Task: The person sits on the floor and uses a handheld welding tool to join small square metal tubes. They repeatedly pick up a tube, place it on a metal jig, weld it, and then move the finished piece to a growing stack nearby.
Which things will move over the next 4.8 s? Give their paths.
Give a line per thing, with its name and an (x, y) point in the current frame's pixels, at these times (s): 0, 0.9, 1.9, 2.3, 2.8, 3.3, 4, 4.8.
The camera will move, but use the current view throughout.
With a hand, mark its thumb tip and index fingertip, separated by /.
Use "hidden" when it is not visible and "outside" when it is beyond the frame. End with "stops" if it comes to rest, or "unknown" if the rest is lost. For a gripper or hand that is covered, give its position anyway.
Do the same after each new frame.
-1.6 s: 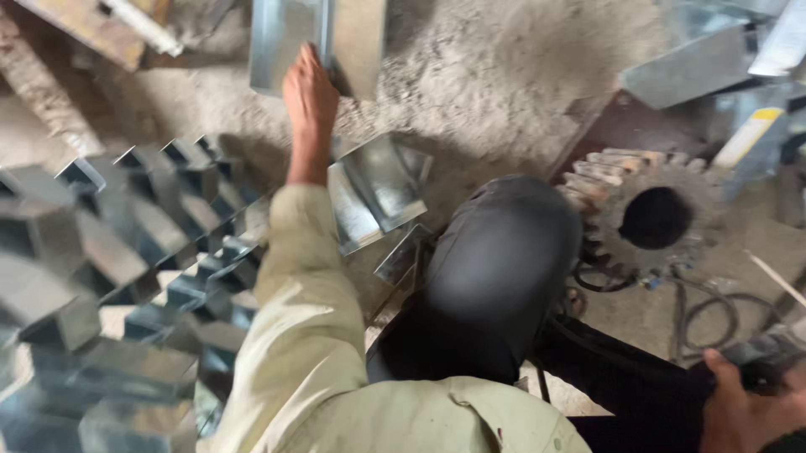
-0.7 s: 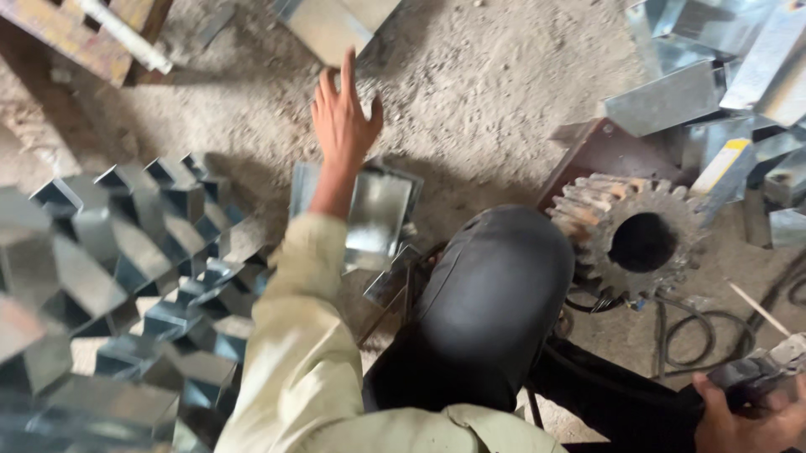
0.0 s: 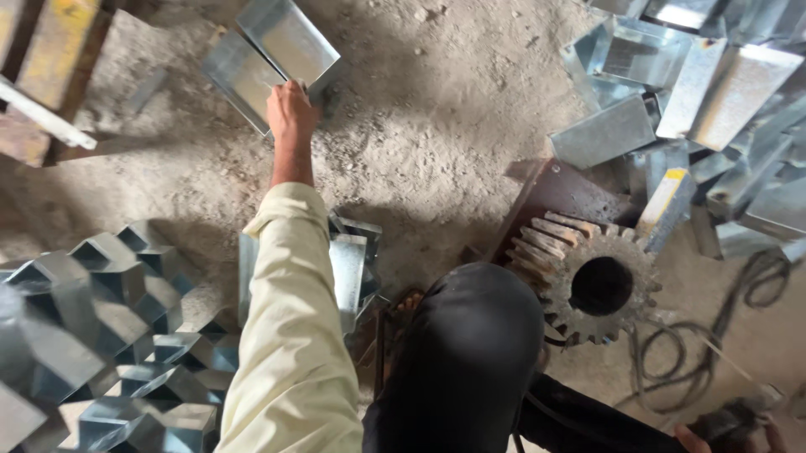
welding electrode holder: (733, 422) outside outside outside outside outside outside outside
open galvanized metal box: (290, 42) (338, 295) (413, 272) (721, 365) (694, 389) (728, 402) (751, 427) outside
open galvanized metal box: (242, 82) (280, 319) (251, 290) stops
left hand: (299, 100)/(302, 96) (341, 363)/(337, 345) (402, 333)/(393, 311) (687, 394)/(713, 353) (668, 419)/(711, 375) (715, 428)/(763, 387) outside outside
right hand: (672, 394)/(730, 395) outside outside outside outside outside outside outside

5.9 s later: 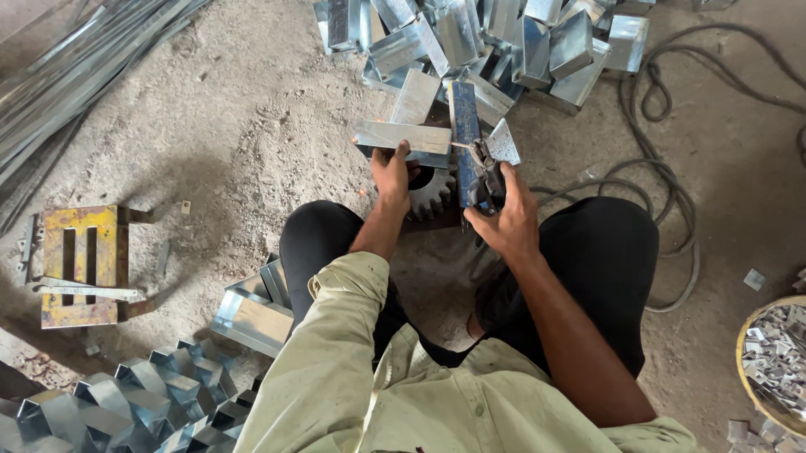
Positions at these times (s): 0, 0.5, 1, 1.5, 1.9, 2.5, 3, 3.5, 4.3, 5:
welding electrode holder: (489, 179) (485, 182) (487, 183) (486, 181) (486, 181) (508, 166) (507, 171) (499, 171) (488, 173) (487, 179)
open galvanized metal box: (403, 142) (403, 141) (404, 142) (403, 142) (400, 142) (404, 142) (405, 153) (417, 159) stops
left hand: (403, 143)/(397, 144) (363, 146)/(372, 153) (367, 149)/(374, 155) (371, 147)/(379, 152) (374, 147)/(380, 153) (387, 143)/(395, 146) (420, 177)/(415, 163) (418, 142)/(418, 131) (384, 127)/(385, 116) (387, 131)/(384, 115)

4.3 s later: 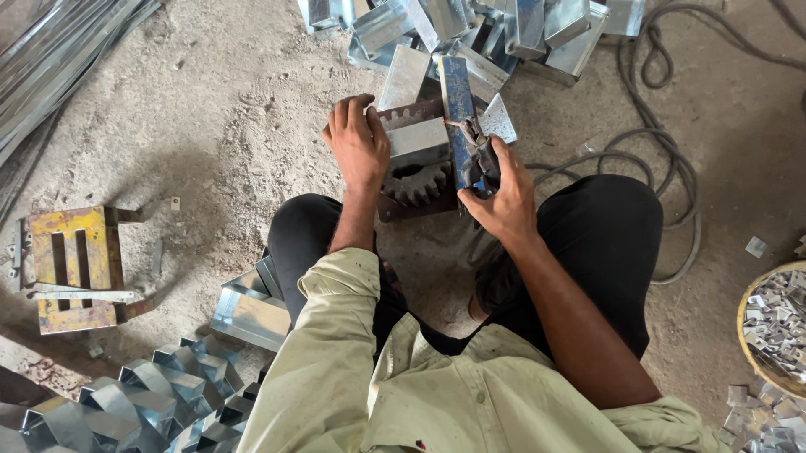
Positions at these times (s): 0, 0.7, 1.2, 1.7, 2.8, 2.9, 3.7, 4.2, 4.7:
welding electrode holder: (482, 154) (481, 160) (485, 157) (500, 148) (486, 159) (486, 160) (499, 152) (497, 154) (504, 162)
open galvanized metal box: (405, 141) (404, 142) (404, 143) (409, 144) (395, 125) (395, 126) (401, 128) (335, 134) hidden
left hand: (370, 110)/(370, 99) (374, 115)/(369, 97) (372, 111)/(367, 95) (416, 165)/(404, 128) (401, 126)/(394, 124) (402, 126)/(394, 123) (378, 128)/(389, 133) (319, 109)/(305, 116) (347, 145)/(344, 117)
right hand: (462, 192)/(496, 137) (462, 189)/(494, 139) (463, 195)/(499, 140) (472, 185)/(516, 135) (464, 192)/(499, 136) (464, 193)/(499, 136) (471, 182)/(516, 131) (478, 182)/(515, 132) (478, 184)/(514, 134)

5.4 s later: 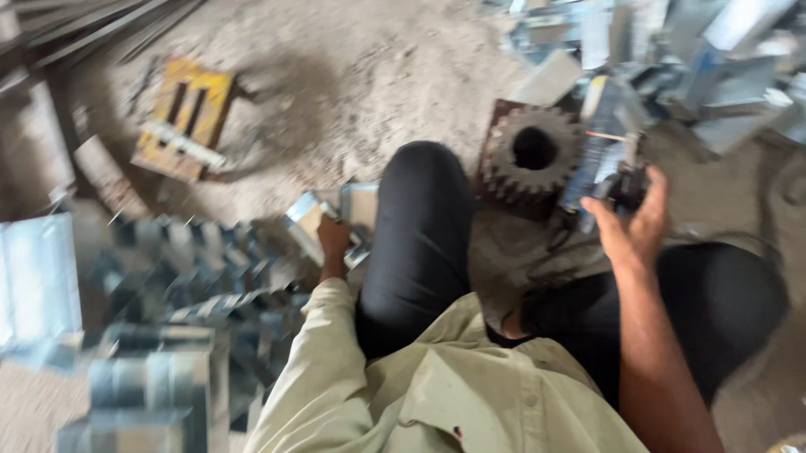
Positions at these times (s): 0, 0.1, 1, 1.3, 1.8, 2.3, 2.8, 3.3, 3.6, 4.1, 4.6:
welding electrode holder: (627, 180) (642, 176) (635, 174) (626, 177) (625, 177) (635, 180) (650, 175) (656, 176) (645, 176) (663, 181) (664, 174)
open galvanized metal box: (317, 226) (323, 222) (567, 125) (585, 131) (584, 130) (585, 126) (606, 130) (573, 112) (561, 110) (564, 92) (565, 145)
left hand: (334, 215)/(324, 214) (337, 209)/(329, 205) (540, 147)/(564, 110) (545, 138)/(548, 90) (530, 113)/(528, 85) (519, 96)/(512, 72) (551, 111)/(541, 68) (544, 110)/(535, 102) (534, 120)/(536, 120) (533, 128)/(540, 123) (546, 131)/(551, 106)
right hand: (587, 197)/(646, 168) (600, 197)/(659, 167) (591, 199)/(658, 168) (588, 202)/(654, 167) (585, 200)/(651, 163) (598, 197)/(654, 156) (600, 196)/(678, 166) (606, 197)/(680, 166) (600, 202)/(668, 166) (613, 197)/(681, 172) (608, 193)/(685, 168)

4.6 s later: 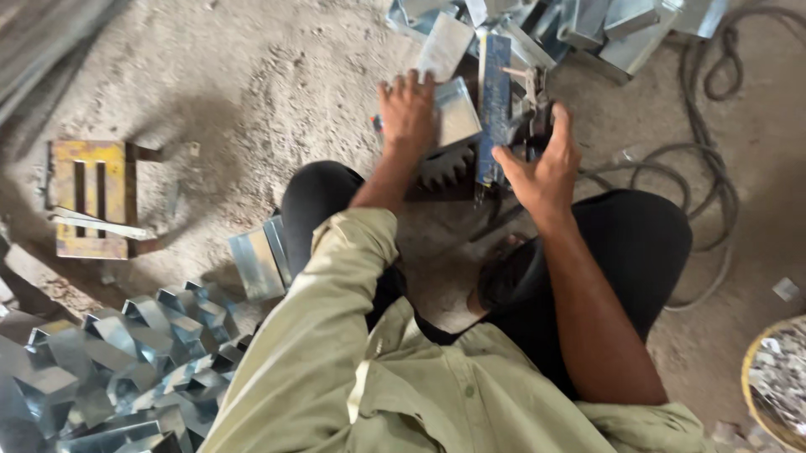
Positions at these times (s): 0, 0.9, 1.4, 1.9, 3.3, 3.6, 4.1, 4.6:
welding electrode holder: (538, 113) (525, 117) (519, 121) (522, 121) (551, 107) (549, 112) (542, 112) (522, 117)
open galvanized metal box: (435, 117) (432, 93) (431, 96) (434, 94) (438, 96) (444, 118) (438, 120) (441, 102)
left hand: (433, 102)/(428, 75) (434, 135)/(438, 96) (436, 132)/(437, 104) (449, 125)/(441, 108) (429, 115)/(433, 86) (430, 102)/(432, 88) (428, 136)/(441, 127) (430, 95)/(433, 79)
right hand: (497, 148)/(553, 102) (494, 151)/(542, 98) (492, 154)/(535, 99) (495, 155)/(537, 102) (514, 141)/(565, 89) (515, 141)/(563, 89) (508, 140)/(555, 88) (493, 151)/(534, 95)

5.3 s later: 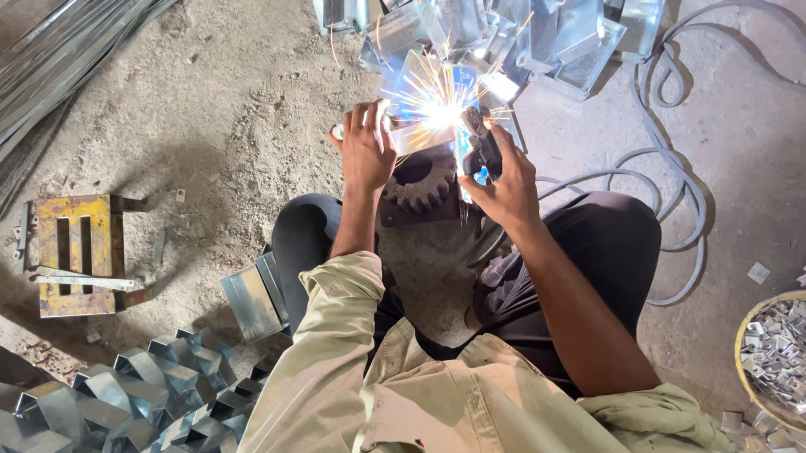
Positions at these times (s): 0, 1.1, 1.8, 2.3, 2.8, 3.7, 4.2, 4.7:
welding electrode holder: (482, 145) (506, 137) (494, 143) (493, 145) (492, 149) (508, 141) (507, 149) (568, 145)
open galvanized metal box: (248, 303) (248, 303) (248, 303) (248, 303) (248, 303) (248, 303) (248, 303) (230, 322)
open galvanized metal box: (272, 284) (272, 284) (272, 284) (272, 284) (272, 284) hidden hidden (296, 290)
left hand: (381, 131)/(383, 102) (425, 150)/(404, 124) (405, 120)/(397, 116) (410, 123)/(400, 119) (404, 123)/(396, 119) (458, 31)/outside (278, 244)/(267, 239) (291, 272)/(272, 279)
right hand: (460, 176)/(492, 121) (475, 169)/(514, 117) (472, 176)/(506, 125) (472, 178)/(501, 125) (469, 177)/(498, 124) (486, 170)/(522, 119) (484, 179)/(514, 132) (564, 126)/(561, 137)

